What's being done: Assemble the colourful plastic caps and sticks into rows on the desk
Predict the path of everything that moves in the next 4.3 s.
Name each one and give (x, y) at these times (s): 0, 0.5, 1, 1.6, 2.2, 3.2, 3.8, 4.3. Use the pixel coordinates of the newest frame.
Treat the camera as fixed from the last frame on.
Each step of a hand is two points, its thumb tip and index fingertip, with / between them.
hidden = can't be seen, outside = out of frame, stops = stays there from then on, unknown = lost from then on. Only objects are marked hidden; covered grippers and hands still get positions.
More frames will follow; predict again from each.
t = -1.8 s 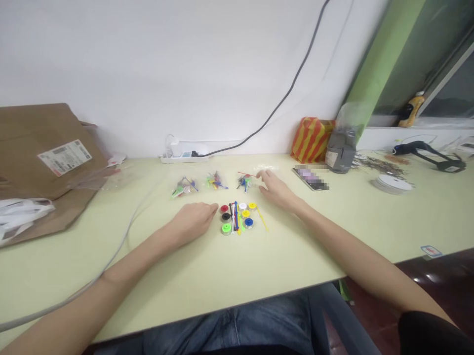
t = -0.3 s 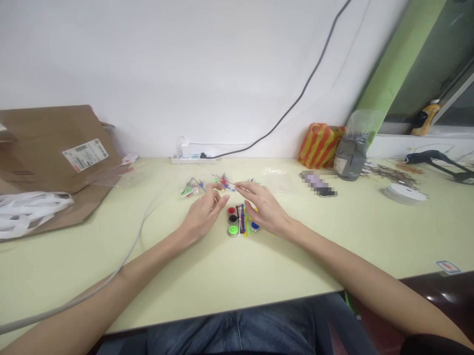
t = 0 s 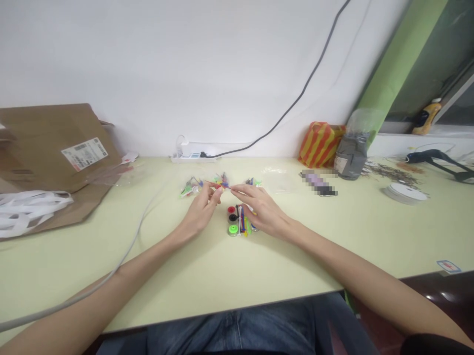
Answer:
red plastic stick: (219, 185) (231, 197) (233, 200) (241, 206) (263, 188) (277, 222) (273, 219) (272, 219)
red plastic cap: (221, 185) (232, 200) (231, 201) (235, 210) (229, 207) stops
left hand: (222, 190)/(221, 195) (236, 204)/(236, 203) (238, 210)/(231, 213) (237, 217)/(236, 220) (231, 210)/(230, 213) (232, 209)/(230, 213) (232, 210)/(229, 214) (235, 208)/(231, 211)
right hand: (247, 205)/(226, 193) (245, 199)/(239, 196) (239, 207)/(238, 210) (236, 213)/(242, 213) (262, 190)/(268, 195) (273, 223)/(283, 222) (272, 221)/(277, 219) (270, 217)/(274, 216)

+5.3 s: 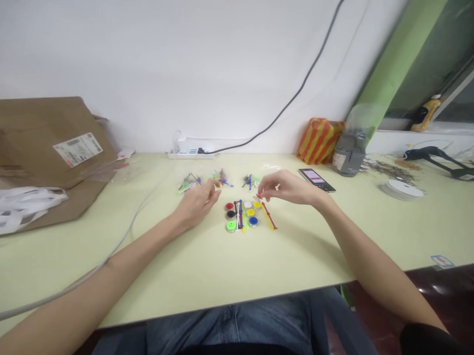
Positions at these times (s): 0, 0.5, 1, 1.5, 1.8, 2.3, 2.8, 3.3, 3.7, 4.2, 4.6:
red plastic cap: (259, 196) (263, 211) (259, 210) stops
white plastic stick: hidden hidden hidden hidden hidden hidden (243, 185) (237, 190) (235, 195) (239, 194) (245, 189)
white plastic cap: hidden hidden hidden (256, 183) (256, 183) (259, 185) (243, 187) (236, 192) (233, 197) (234, 202) (237, 202)
left hand: (218, 192)/(219, 191) (217, 201)/(207, 209) (218, 202)/(206, 209) (217, 202)/(207, 210) (217, 202)/(206, 210) (216, 200)/(207, 209) (243, 195)/(245, 187) (238, 198)/(240, 195) (235, 201)/(233, 193) (238, 205)/(241, 198) (244, 205)/(242, 199)
right hand: (260, 197)/(259, 199) (266, 215)/(263, 213) (262, 214)/(260, 214) (263, 187)/(257, 187) (261, 186)/(252, 181) (262, 188)/(259, 191) (244, 181)/(244, 186) (238, 191)/(240, 188) (237, 195)/(236, 187) (238, 196)/(238, 193) (241, 198)/(247, 201)

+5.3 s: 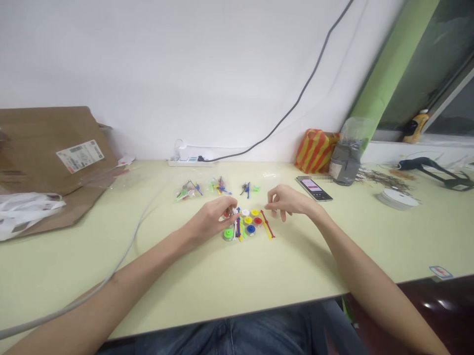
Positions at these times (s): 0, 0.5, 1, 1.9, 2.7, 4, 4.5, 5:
white plastic stick: (271, 202) (277, 224) (276, 221) (276, 222) (273, 221) (274, 230) stops
white plastic cap: (235, 210) (236, 211) (238, 212) (237, 214) (238, 215) (245, 207) (264, 227) (263, 228)
left hand: (237, 213)/(235, 212) (239, 216)/(237, 214) (240, 217)/(238, 217) (240, 219)/(239, 218) (240, 220)/(239, 219) (227, 200)/(226, 196) (213, 204)/(207, 211) (213, 204)/(206, 210)
right hand: (265, 209)/(273, 209) (275, 221)/(279, 220) (279, 217)/(280, 218) (272, 221)/(275, 223) (273, 219)/(279, 222) (246, 208)/(246, 210) (265, 232)/(266, 231) (265, 232)/(263, 231)

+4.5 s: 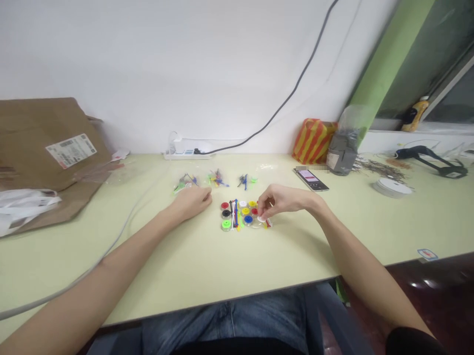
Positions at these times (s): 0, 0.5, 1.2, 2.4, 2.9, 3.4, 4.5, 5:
green plastic stick: (253, 180) (253, 180) (253, 180) (235, 181) (231, 190) (232, 192) (258, 186) (266, 214)
green plastic cap: (253, 180) (253, 180) (253, 180) (236, 181) (233, 191) (230, 192) (224, 195) hidden
left hand: (210, 197)/(204, 204) (211, 197)/(203, 203) (210, 197)/(204, 204) (222, 192)/(221, 190) (232, 199)/(232, 182) (233, 200)/(229, 195) (224, 195)/(225, 202) (227, 195)/(228, 200)
right hand: (261, 222)/(262, 221) (262, 223)/(260, 221) (255, 205)/(260, 206) (238, 179)/(238, 179) (235, 189)/(235, 189) (232, 197)/(231, 197) (258, 185)/(266, 194) (261, 205)/(266, 210)

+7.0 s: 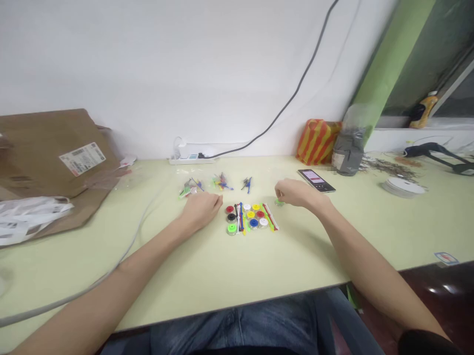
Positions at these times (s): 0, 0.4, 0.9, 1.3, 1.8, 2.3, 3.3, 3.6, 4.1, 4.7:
blue plastic stick: (250, 184) (250, 184) (250, 184) (245, 185) (239, 183) (233, 190) (233, 194) (233, 195) (241, 208) (269, 193)
blue plastic cap: (247, 182) (247, 182) (247, 182) (246, 183) (240, 182) (229, 193) (235, 196) (232, 196) (235, 195) (231, 207)
left hand: (223, 197)/(213, 212) (221, 201)/(212, 213) (220, 202)/(213, 214) (220, 202)/(213, 214) (233, 197)/(230, 183) (233, 196)/(234, 185) (240, 202)/(233, 194) (239, 203)/(237, 201) (237, 209)/(240, 205) (234, 210)/(235, 212)
right hand: (287, 199)/(283, 201) (277, 201)/(273, 205) (258, 189)/(252, 190) (259, 189)/(246, 185) (258, 186)/(243, 179) (245, 195)/(232, 191) (242, 197)/(234, 197) (239, 200)/(236, 200) (239, 203)/(243, 205) (263, 191)/(265, 199)

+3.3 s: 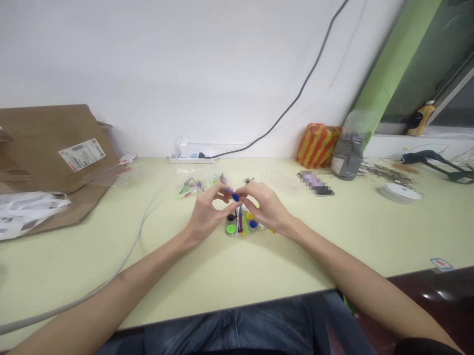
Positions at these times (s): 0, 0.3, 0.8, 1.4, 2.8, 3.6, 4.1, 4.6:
blue plastic stick: (234, 194) (234, 196) (242, 208) (269, 194) (272, 217) stops
blue plastic cap: (236, 197) (232, 197) (236, 196) (231, 208) (259, 194) (278, 212) stops
left hand: (241, 203)/(234, 195) (239, 204)/(237, 202) (237, 210)/(241, 206) (234, 211)/(235, 212) (237, 202)/(235, 195) (223, 206)/(221, 208) stops
right hand: (242, 198)/(234, 198) (239, 201)/(236, 201) (239, 204)/(244, 206) (263, 193)/(265, 201) (262, 197)/(262, 198) (278, 215)/(284, 210) (269, 186)/(268, 187) (256, 185)/(242, 180)

